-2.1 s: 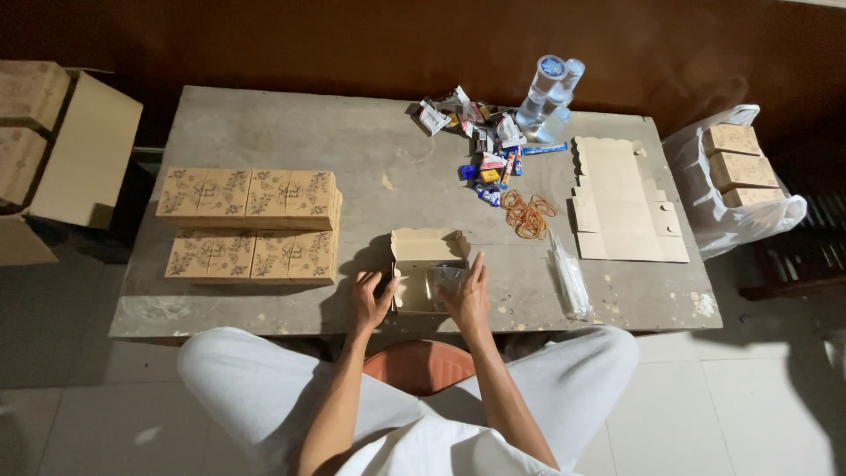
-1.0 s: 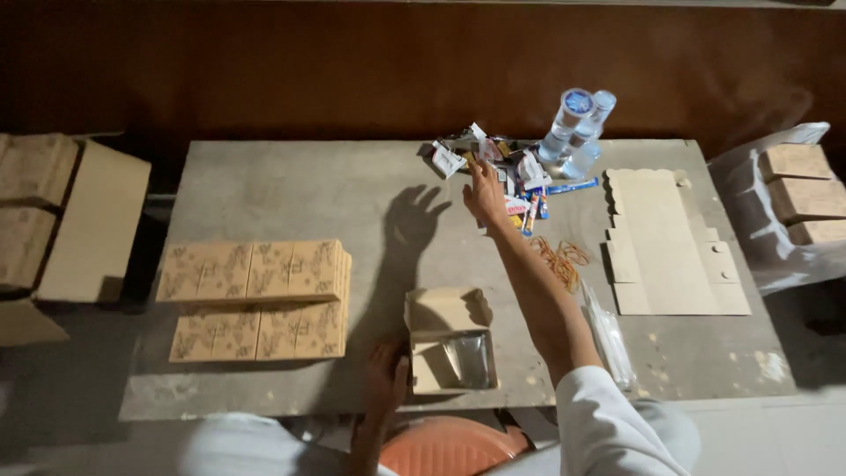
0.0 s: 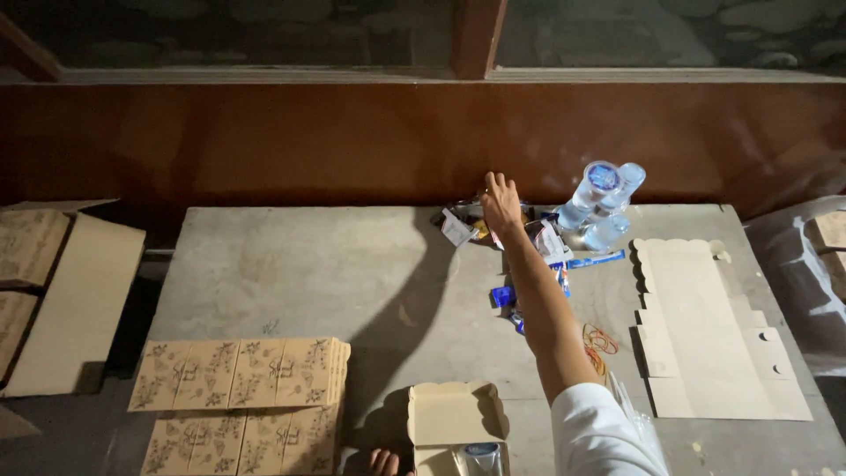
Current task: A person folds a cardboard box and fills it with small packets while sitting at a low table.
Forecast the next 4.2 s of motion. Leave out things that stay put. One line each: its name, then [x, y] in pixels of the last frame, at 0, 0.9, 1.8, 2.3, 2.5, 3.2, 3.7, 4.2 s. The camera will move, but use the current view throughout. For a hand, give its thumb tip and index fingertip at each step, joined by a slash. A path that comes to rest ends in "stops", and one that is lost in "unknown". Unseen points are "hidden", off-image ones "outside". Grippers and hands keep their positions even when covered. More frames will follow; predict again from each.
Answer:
red and white snack packet: [481, 200] [479, 182] [459, 471] [469, 471] [466, 469] [438, 453] [435, 452] [430, 453]
left hand: [407, 462]/[407, 465] [406, 468]/[401, 445] outside outside outside outside outside/[411, 471] outside/[409, 464]
right hand: [487, 201]/[483, 195] [506, 192]/[509, 186] outside/[472, 463] outside [478, 473]/[476, 475] [448, 442]/[447, 439] [440, 454]/[448, 445] [446, 458]/[441, 447]

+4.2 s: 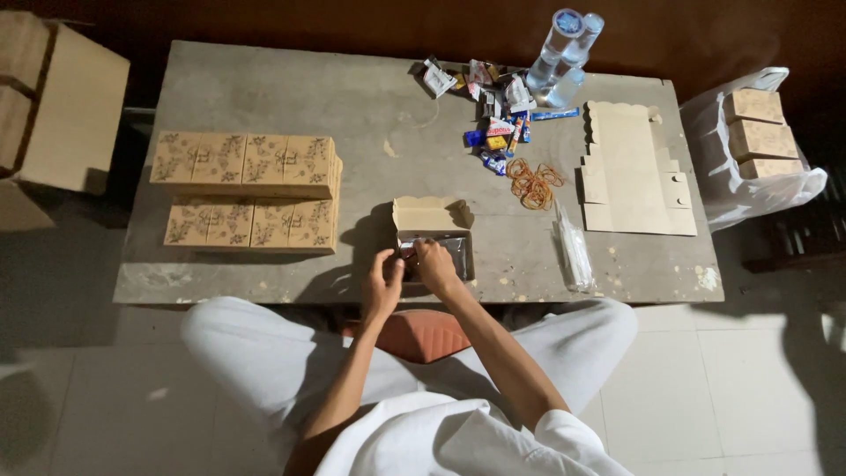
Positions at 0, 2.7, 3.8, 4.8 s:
blue snack packet: hidden hidden [476, 237] [456, 247]
left hand: [400, 260]/[393, 248] [383, 251]/[373, 246] [399, 240]/[390, 228] [451, 270]/[448, 264]
right hand: [421, 259]/[417, 252] [500, 45]/[507, 47] [488, 203]/[476, 214] [463, 228]/[462, 228]

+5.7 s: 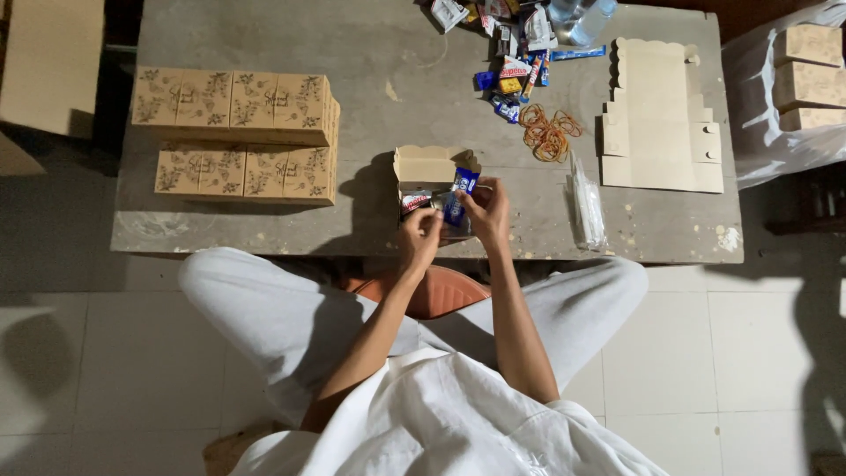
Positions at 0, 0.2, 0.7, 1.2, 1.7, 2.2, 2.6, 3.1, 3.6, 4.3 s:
blue snack packet: [459, 197] [455, 203] [435, 205] [435, 207] [434, 203] [442, 209] [441, 212] [444, 218] [445, 210] hidden
orange and blue snack stick: [533, 77] [533, 77] [533, 77] [533, 77] [533, 77] [533, 77] [533, 77] [533, 77] [533, 77] [551, 64]
left hand: [439, 218]/[437, 211] [412, 209]/[411, 203] [430, 243]/[425, 241] [433, 241]/[426, 240] [432, 229]/[435, 208] [438, 200]/[438, 203] [437, 207]/[435, 210] [438, 208]/[436, 203] [441, 222]/[441, 200] [437, 222]/[443, 206]
right hand: [458, 191]/[476, 181] [454, 201]/[466, 190] [437, 215]/[435, 206] [441, 216]/[435, 210] [448, 222]/[440, 224] [450, 222]/[445, 224] [449, 223]/[446, 226] [434, 247]/[442, 247] [532, 101]/[530, 97] [546, 81]/[551, 80]

